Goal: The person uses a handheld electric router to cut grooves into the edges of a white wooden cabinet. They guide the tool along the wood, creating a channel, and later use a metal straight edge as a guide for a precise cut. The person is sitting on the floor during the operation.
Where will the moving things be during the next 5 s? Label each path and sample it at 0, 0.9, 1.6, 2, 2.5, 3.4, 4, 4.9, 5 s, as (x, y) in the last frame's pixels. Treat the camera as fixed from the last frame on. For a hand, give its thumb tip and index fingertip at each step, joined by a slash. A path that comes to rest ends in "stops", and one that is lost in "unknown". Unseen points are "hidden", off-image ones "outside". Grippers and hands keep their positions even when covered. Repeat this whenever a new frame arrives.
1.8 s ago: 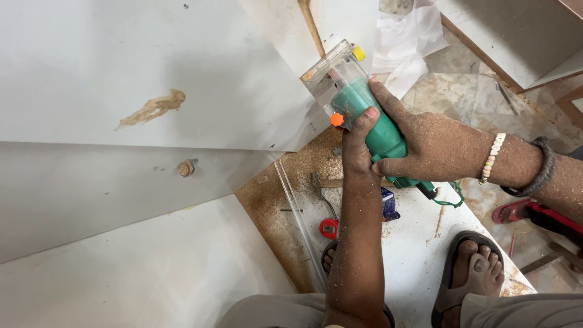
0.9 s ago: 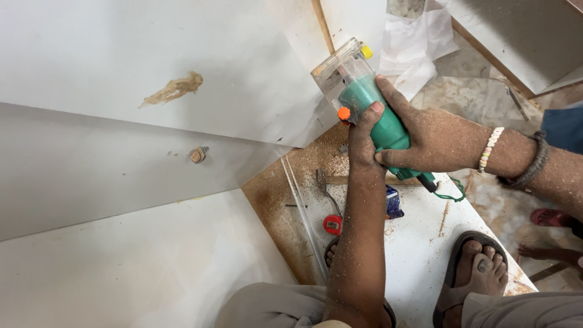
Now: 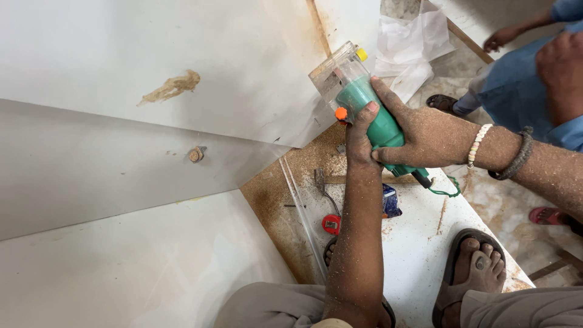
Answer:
right hand: (376, 156)/(377, 74) (376, 157)/(377, 75) (373, 157)/(372, 75) (374, 157)/(374, 78) (374, 159)/(374, 80) (376, 159)/(376, 82) (376, 160)/(380, 84) (373, 160)/(377, 87) (374, 160)/(374, 86)

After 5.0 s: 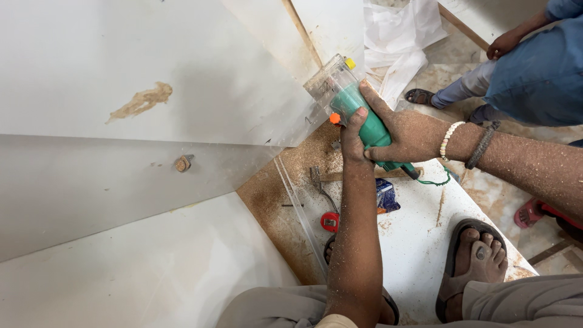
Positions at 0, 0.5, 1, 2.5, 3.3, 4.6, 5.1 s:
green handheld electric router: (357, 118) (357, 119) (357, 119) (362, 117) (367, 111) stops
left hand: (363, 114)/(360, 95) (363, 115)/(361, 96) (363, 115)/(361, 97) (368, 115)/(367, 92) (371, 107)/(373, 95) (367, 104)/(364, 87) (367, 106)/(362, 88)
right hand: (368, 155)/(366, 80) (369, 155)/(366, 82) (369, 155)/(370, 83) (369, 153)/(365, 83) (370, 141)/(357, 82) (370, 149)/(366, 77) (373, 149)/(367, 80)

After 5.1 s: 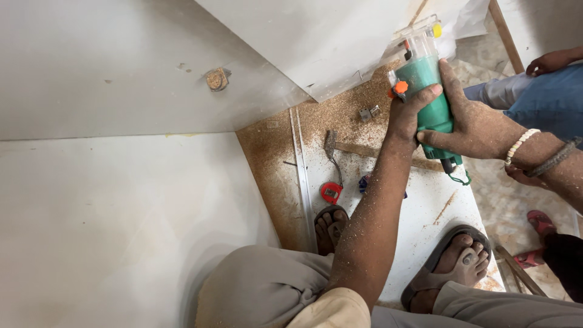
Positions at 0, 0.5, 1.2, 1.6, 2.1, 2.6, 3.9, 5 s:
green handheld electric router: (426, 96) (425, 99) (416, 99) (417, 102) (416, 103) (416, 105) (422, 103) (437, 88)
left hand: (436, 90)/(430, 69) (434, 94)/(428, 71) (426, 97)/(423, 74) (426, 100)/(419, 80) (427, 102)/(417, 81) (427, 105)/(413, 85) (430, 107)/(427, 90) (449, 81)/(436, 60)
right hand: (422, 139)/(450, 60) (420, 141)/(448, 63) (414, 142)/(443, 68) (415, 143)/(447, 69) (414, 145)/(443, 69) (416, 147)/(447, 75) (426, 145)/(452, 72) (434, 136)/(465, 47)

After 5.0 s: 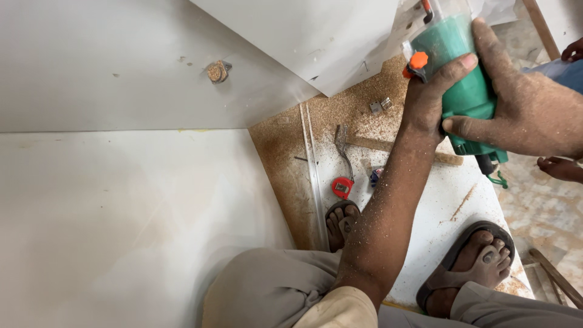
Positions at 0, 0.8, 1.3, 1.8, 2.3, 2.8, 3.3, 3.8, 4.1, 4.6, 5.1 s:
green handheld electric router: (457, 73) (445, 76) (435, 82) (434, 81) (440, 87) (444, 88) (450, 85) (447, 85) (448, 85) (446, 87) (445, 89)
left hand: (471, 64)/(457, 42) (459, 74)/(453, 46) (446, 82)/(438, 60) (450, 76)/(441, 58) (454, 72)/(452, 64) (450, 75)/(442, 61) (455, 75)/(451, 63) (452, 76)/(447, 65) (454, 77)/(448, 67) (448, 76)/(444, 66) (447, 76)/(443, 69)
right hand: (456, 125)/(489, 26) (444, 130)/(483, 35) (438, 131)/(471, 43) (431, 127)/(458, 40) (454, 70)/(470, 56) (439, 47)/(439, 66) (444, 46)/(438, 57) (440, 45)/(435, 57) (443, 46)/(437, 59) (439, 47)/(437, 60) (437, 49)/(436, 63)

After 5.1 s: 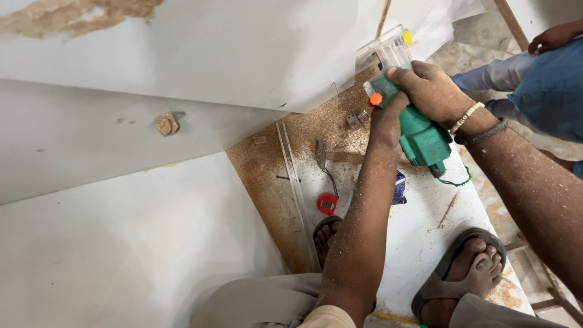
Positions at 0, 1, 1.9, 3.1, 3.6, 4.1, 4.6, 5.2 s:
green handheld electric router: (406, 107) (403, 106) (394, 114) (394, 116) (392, 115) (393, 117) (391, 120) (389, 121)
left hand: (407, 93)/(404, 84) (405, 93)/(402, 82) (398, 95)/(397, 81) (394, 104)/(391, 93) (394, 103)/(392, 94) (393, 108)/(392, 99) (393, 107)/(391, 99) (391, 107)/(394, 105)
right hand: (392, 71)/(395, 82) (390, 71)/(394, 83) (383, 80)/(392, 89) (380, 84)/(392, 93) (379, 84)/(390, 95) (381, 87)/(393, 100) stops

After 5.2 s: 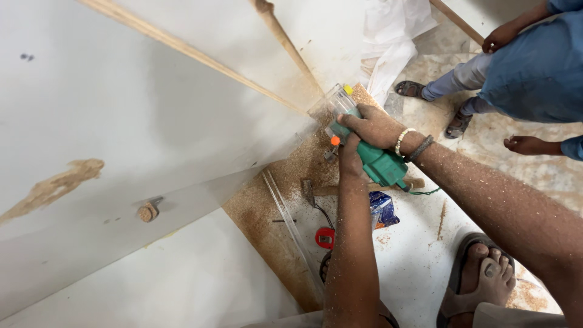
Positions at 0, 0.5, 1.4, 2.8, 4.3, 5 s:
left hand: (356, 127)/(362, 122) (356, 130)/(362, 122) (357, 131)/(362, 125) (356, 136)/(361, 132) (358, 140)/(365, 135) (359, 134)/(368, 130)
right hand: (340, 118)/(358, 121) (341, 120)/(356, 122) (343, 121)/(355, 124) (344, 124)/(359, 123) stops

